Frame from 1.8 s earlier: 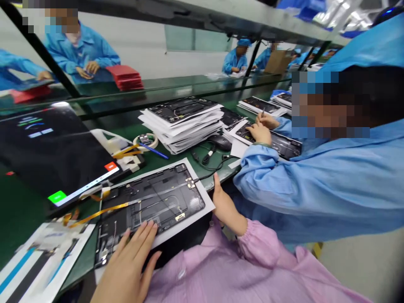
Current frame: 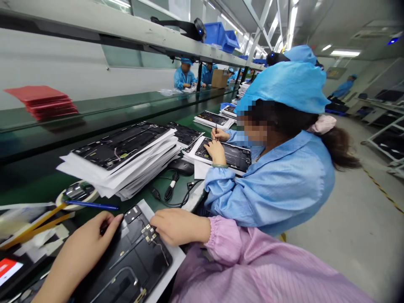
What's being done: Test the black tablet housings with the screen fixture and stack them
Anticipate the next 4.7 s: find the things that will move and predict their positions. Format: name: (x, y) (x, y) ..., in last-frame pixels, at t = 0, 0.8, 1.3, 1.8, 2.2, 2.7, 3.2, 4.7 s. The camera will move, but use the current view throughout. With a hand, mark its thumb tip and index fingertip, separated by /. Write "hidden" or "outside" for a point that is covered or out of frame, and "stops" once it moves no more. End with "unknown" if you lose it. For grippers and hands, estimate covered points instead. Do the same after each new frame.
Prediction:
black tablet housing on white paper: (126, 263) (126, 251) (125, 257) (123, 263) (117, 269) (123, 265) (109, 277) (119, 269)

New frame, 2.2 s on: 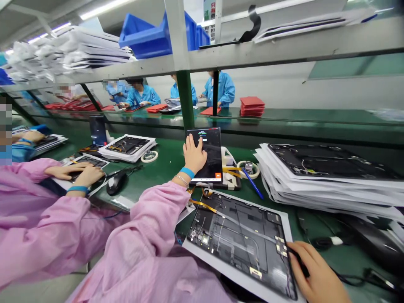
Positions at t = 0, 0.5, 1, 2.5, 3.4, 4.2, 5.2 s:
black tablet housing on white paper: (240, 241) (248, 246) (242, 241) (249, 246) (239, 237) (240, 237) (238, 241)
left hand: (202, 151)/(201, 139) (271, 214)/(264, 210) (270, 211)/(263, 212) (271, 214)/(268, 208) (178, 165)/(181, 161) (198, 180)/(204, 167) (273, 214)/(266, 216)
right hand: (291, 255)/(285, 244) (292, 254)/(285, 248) (296, 260)/(288, 262) (294, 253)/(289, 249) (291, 250)/(288, 244) (291, 251)/(288, 244) (320, 278)/(317, 289)

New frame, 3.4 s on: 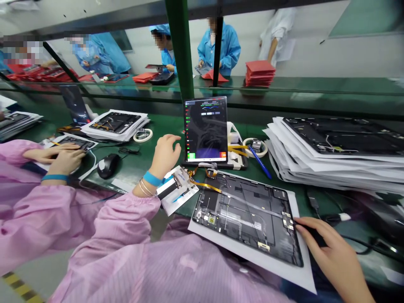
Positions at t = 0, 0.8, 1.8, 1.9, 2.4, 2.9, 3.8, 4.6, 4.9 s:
black cable with USB adapter plug: outside outside outside outside (376, 251) (375, 251) (376, 256) (372, 278) (361, 277)
left hand: (178, 145)/(181, 140) (203, 161)/(209, 146) (284, 194)/(274, 196) stops
right hand: (301, 229)/(296, 222) (300, 229)/(296, 222) (333, 257)/(326, 264) (360, 252)/(345, 249) (385, 249)/(371, 241) (362, 238)/(365, 238) (377, 256)/(366, 250) (374, 276)/(374, 267) (374, 289)/(350, 258)

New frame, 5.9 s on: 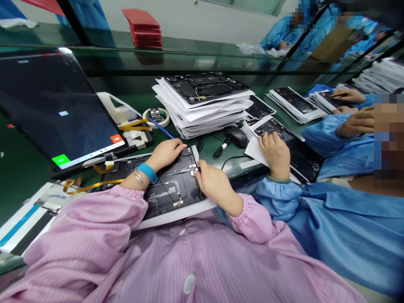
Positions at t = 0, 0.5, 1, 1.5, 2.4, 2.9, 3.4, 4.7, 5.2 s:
black tablet housing on white paper: (164, 185) (168, 185) (173, 181) (166, 186) stops
black wired mouse: (237, 136) (234, 134) (232, 133) (232, 137) (236, 131) (241, 145) hidden (228, 140) (228, 140)
black cable with USB adapter plug: (199, 169) (202, 168) (202, 168) (202, 168) (202, 168) (202, 168) (202, 168) (201, 170) (208, 169)
right hand: (197, 170)/(197, 168) (233, 139)/(239, 128) (230, 138)/(240, 128) (229, 141)/(232, 130) (231, 134)/(239, 126) (238, 148)/(241, 136) unknown

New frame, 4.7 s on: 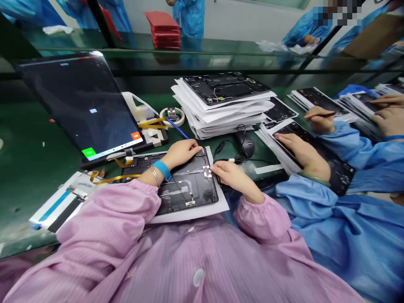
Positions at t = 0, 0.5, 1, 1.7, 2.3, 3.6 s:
black tablet housing on white paper: (178, 183) (177, 182) (178, 183) (182, 181) (185, 181) (166, 182)
black cable with USB adapter plug: (214, 172) (223, 172) (212, 167) (213, 170) (213, 170) hidden
blue pry stick: (177, 129) (177, 129) (177, 129) (177, 129) (177, 129) (175, 115)
left hand: (200, 147)/(196, 151) (200, 147)/(195, 151) (200, 147)/(196, 150) (201, 146)/(197, 149) (202, 145)/(197, 148) (143, 175)/(142, 173)
right hand: (210, 165)/(217, 174) (230, 166)/(226, 167) (212, 170)/(210, 164) (245, 142)/(250, 133) (243, 142)/(246, 129) (180, 133)/(170, 121)

